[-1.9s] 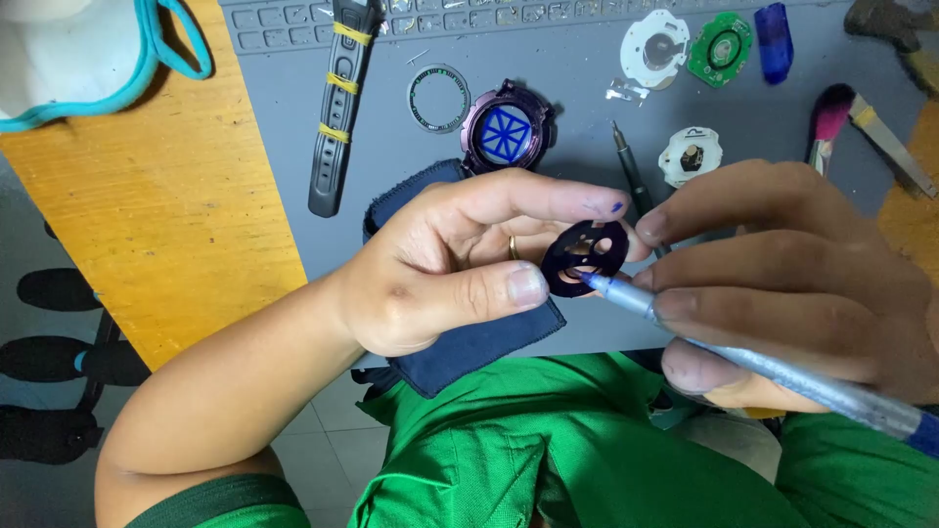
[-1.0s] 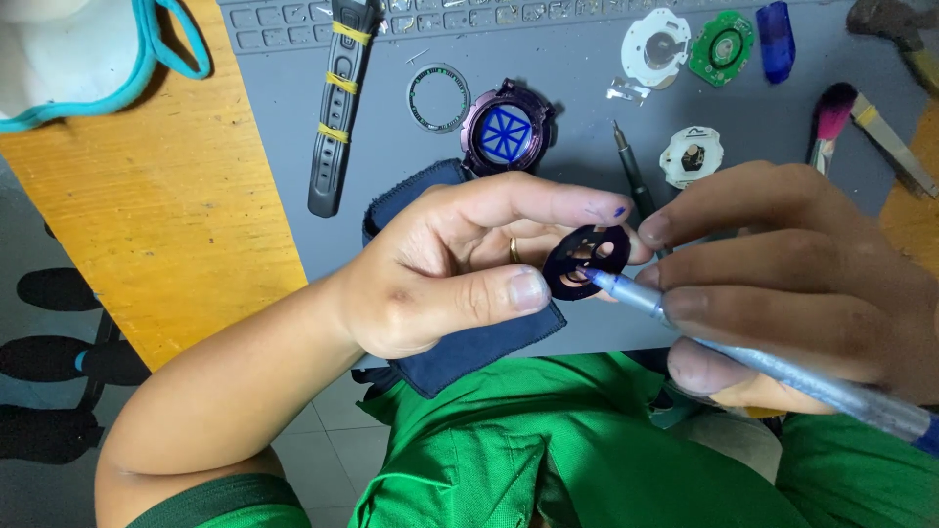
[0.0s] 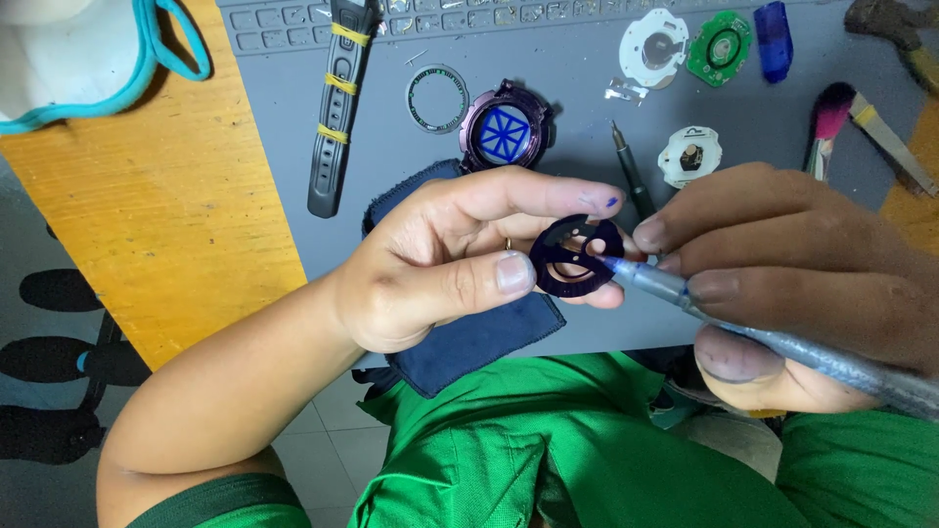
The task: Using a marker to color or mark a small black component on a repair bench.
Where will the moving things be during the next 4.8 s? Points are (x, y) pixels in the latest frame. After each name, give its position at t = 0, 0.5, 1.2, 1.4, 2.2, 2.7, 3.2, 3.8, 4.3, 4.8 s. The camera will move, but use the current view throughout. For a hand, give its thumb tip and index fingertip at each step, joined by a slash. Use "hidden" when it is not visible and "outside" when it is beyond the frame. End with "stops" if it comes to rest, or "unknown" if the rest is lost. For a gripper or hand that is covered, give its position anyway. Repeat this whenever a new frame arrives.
round black watch dial: (577, 255) (571, 258) (538, 250) (543, 257) (590, 239) (583, 238) (584, 240) (596, 238) stops
blue marker pen: (775, 340) (777, 351) (664, 253) (660, 257) (729, 246) (725, 242) (845, 296) (836, 335) (825, 342) (818, 351)
left hand: (525, 273)/(604, 199) (517, 272)/(601, 199) (496, 214)/(573, 269) (507, 216)/(603, 238) (575, 309)/(546, 170) (575, 287)/(564, 187) (571, 284)/(561, 194) (587, 284)/(573, 197) stops
right hand: (696, 351)/(715, 292) (686, 369)/(701, 303) (552, 329)/(602, 259) (554, 298)/(604, 266) (614, 281)/(688, 249) (605, 271)/(679, 243) (753, 303)/(701, 256) (722, 332)/(708, 277) (710, 341)/(711, 280) (711, 358)/(699, 290)

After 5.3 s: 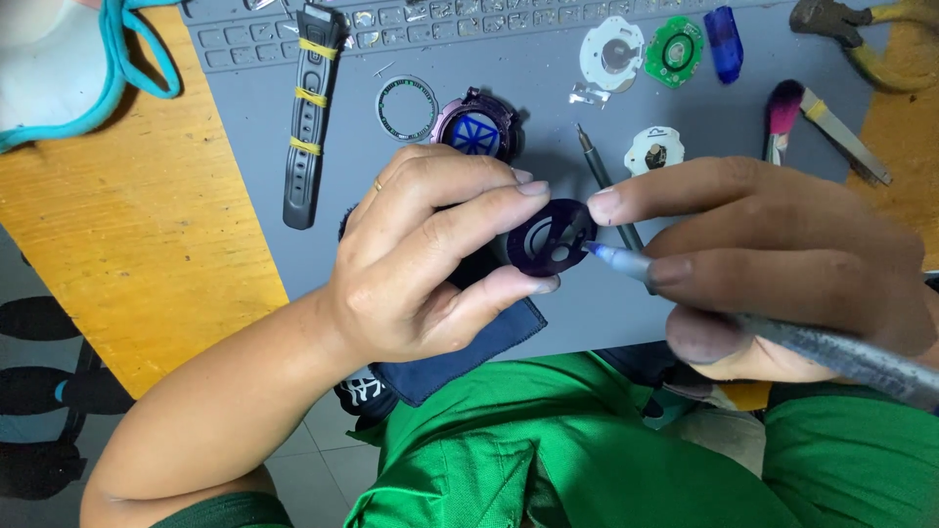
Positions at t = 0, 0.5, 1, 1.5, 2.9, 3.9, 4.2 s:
left hand: (542, 279)/(529, 195) (540, 280)/(530, 192) (537, 283)/(529, 197) (515, 272)/(534, 186) (512, 282)/(536, 192) (518, 288)/(548, 195) (518, 288)/(549, 198)
right hand: (669, 340)/(661, 278) (670, 327)/(657, 272) (668, 367)/(648, 295) (687, 352)/(669, 295) (689, 334)/(674, 286) (667, 339)/(652, 286) (666, 348)/(643, 289)

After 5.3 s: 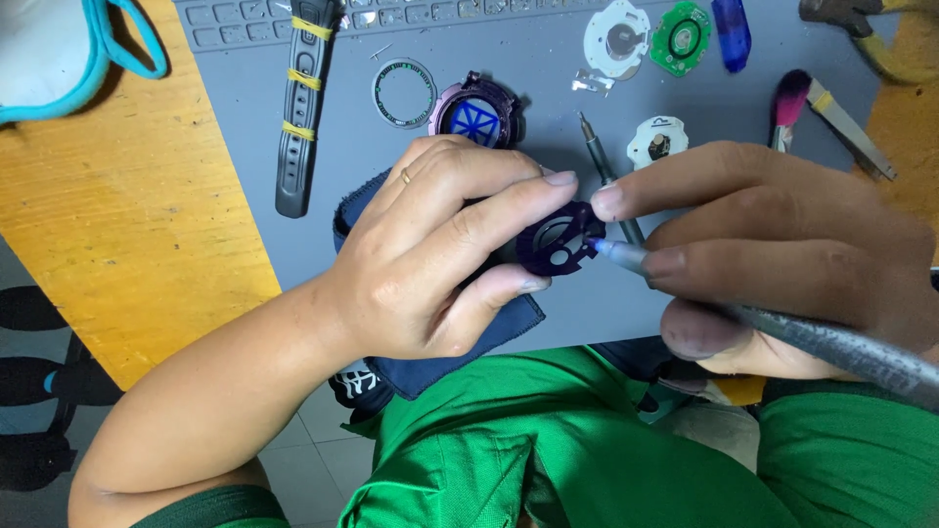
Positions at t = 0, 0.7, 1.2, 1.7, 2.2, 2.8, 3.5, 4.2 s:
blue marker pen: (778, 324) (784, 323) (795, 324) (794, 316) (802, 315) (797, 314) (800, 321) (806, 323)
right hand: (673, 343)/(647, 270) (687, 336)/(665, 276) (680, 337)/(670, 274) (681, 326)/(674, 261) (679, 320)/(675, 264) (680, 327)/(670, 254) (691, 333)/(679, 262) (696, 340)/(679, 263)

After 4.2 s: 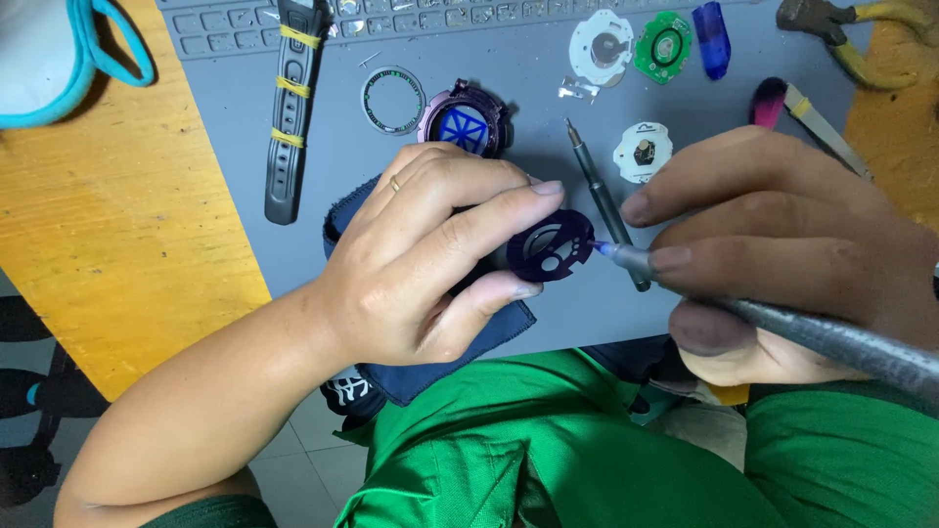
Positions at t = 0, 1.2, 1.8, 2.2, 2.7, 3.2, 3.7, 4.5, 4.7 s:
round black watch dial: (552, 245) (562, 298) (550, 285) (550, 286) (539, 258) (551, 277) (555, 293) (560, 291) (564, 295)
blue marker pen: (781, 320) (732, 311) (701, 295) (687, 298) (644, 301) (673, 292) (684, 299) (833, 347) (829, 374)
left hand: (512, 283)/(545, 193) (556, 346)/(539, 243) (543, 332)/(525, 235) (531, 329)/(542, 245) (484, 272)/(564, 244) (510, 346)/(509, 169) (540, 347)/(543, 230) (545, 340)/(538, 240) (551, 344)/(545, 247)
right hand: (677, 339)/(661, 265) (578, 339)/(682, 298) (572, 318)/(647, 280) (561, 325)/(630, 268) (533, 298)/(593, 299) (538, 308)/(632, 289) (546, 332)/(647, 292) (702, 317)/(696, 272) (701, 350)/(683, 301)

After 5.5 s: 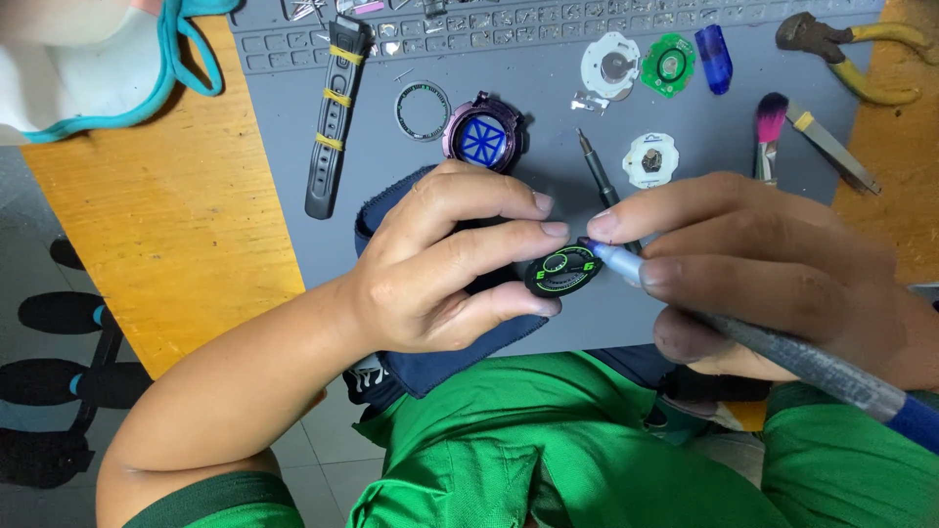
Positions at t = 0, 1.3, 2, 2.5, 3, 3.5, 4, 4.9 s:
blue marker pen: (766, 343) (760, 340) (760, 341) (761, 341) (764, 334) (757, 255) (690, 256) (756, 311)
left hand: (550, 303)/(554, 231) (547, 303)/(556, 229) (548, 305)/(557, 231) (548, 305)/(557, 231) (548, 305)/(557, 231) (529, 300)/(543, 214) (528, 307)/(539, 198) (520, 299)/(553, 210)
right hand: (666, 342)/(643, 279) (660, 348)/(642, 275) (664, 352)/(637, 273) (659, 347)/(641, 274) (668, 344)/(646, 277) (680, 249)/(673, 224) (569, 302)/(634, 256) (676, 327)/(674, 276)

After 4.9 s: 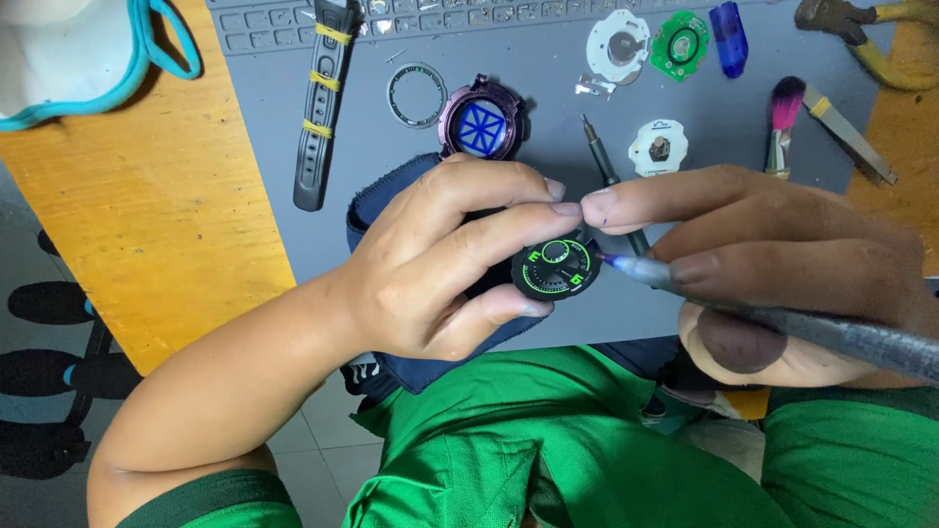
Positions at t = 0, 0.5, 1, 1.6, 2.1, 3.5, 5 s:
blue marker pen: (784, 320) (778, 326) (772, 329) (770, 332) (770, 332) (768, 340) (777, 331)
right hand: (693, 333)/(694, 281) (670, 339)/(660, 281) (674, 347)/(654, 277) (671, 346)/(650, 285) (673, 343)/(648, 281) (672, 356)/(652, 292) (672, 340)/(664, 261)

